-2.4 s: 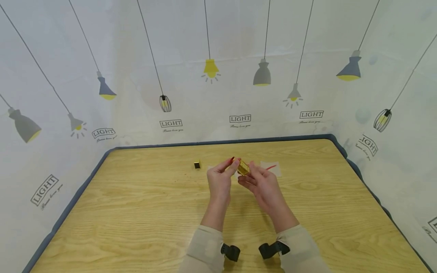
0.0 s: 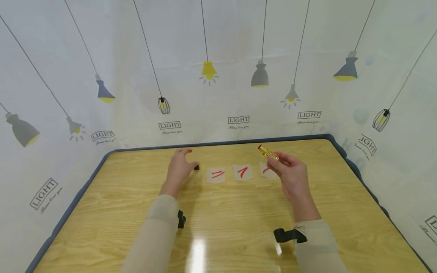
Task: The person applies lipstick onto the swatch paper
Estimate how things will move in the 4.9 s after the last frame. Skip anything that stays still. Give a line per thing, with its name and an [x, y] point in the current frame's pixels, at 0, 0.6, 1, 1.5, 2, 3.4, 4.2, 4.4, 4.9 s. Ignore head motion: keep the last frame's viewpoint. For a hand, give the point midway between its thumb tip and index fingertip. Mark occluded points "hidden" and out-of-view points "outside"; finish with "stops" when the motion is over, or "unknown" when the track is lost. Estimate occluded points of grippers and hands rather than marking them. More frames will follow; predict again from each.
gold lipstick tube: [269, 154] [270, 156] [271, 156] [272, 154] [273, 153] [264, 154] [259, 156] [256, 156] [251, 156]
black and gold lipstick cap: [197, 167] [197, 163] [197, 163] [197, 159] [202, 151] [199, 160] [213, 159] [217, 159] [224, 158]
left hand: [197, 156] [202, 162] [201, 162] [201, 158] [206, 150] [199, 158] [211, 157] [215, 158] [223, 157]
right hand: [267, 154] [269, 155] [271, 156] [271, 154] [271, 153] [264, 154] [263, 153] [261, 155] [256, 155]

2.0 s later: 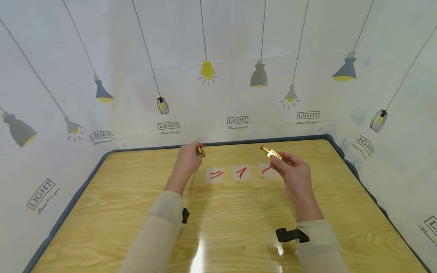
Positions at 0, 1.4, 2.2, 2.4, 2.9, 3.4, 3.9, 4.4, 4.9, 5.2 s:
gold lipstick tube: [272, 153] [263, 155] [258, 157] [255, 157] [250, 157] [248, 159] [246, 161] stops
black and gold lipstick cap: [201, 152] [198, 161] [212, 160] [216, 160] [223, 159] [228, 161] stops
left hand: [205, 150] [198, 158] [210, 158] [214, 158] [222, 157] stops
right hand: [270, 153] [263, 155] [262, 153] [260, 155] [255, 155] [252, 157] [250, 158] stops

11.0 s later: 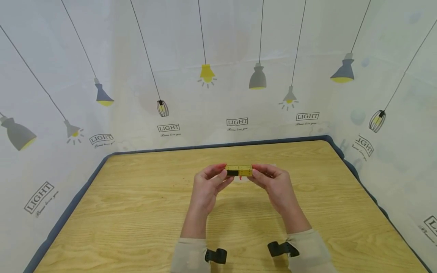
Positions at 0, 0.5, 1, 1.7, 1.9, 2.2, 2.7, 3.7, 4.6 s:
gold lipstick tube: [246, 171] [244, 172] [246, 171] [244, 173] [245, 173] [249, 181] [261, 191] [287, 180] [285, 163]
black and gold lipstick cap: [232, 171] [232, 170] [234, 168] [237, 166] [239, 165] [246, 174] [260, 183] [287, 172] [287, 156]
left hand: [227, 167] [227, 165] [229, 164] [232, 164] [233, 163] [241, 168] [257, 177] [283, 166] [282, 153]
right hand: [251, 167] [248, 168] [246, 170] [245, 170] [247, 170] [249, 180] [261, 189] [286, 178] [284, 163]

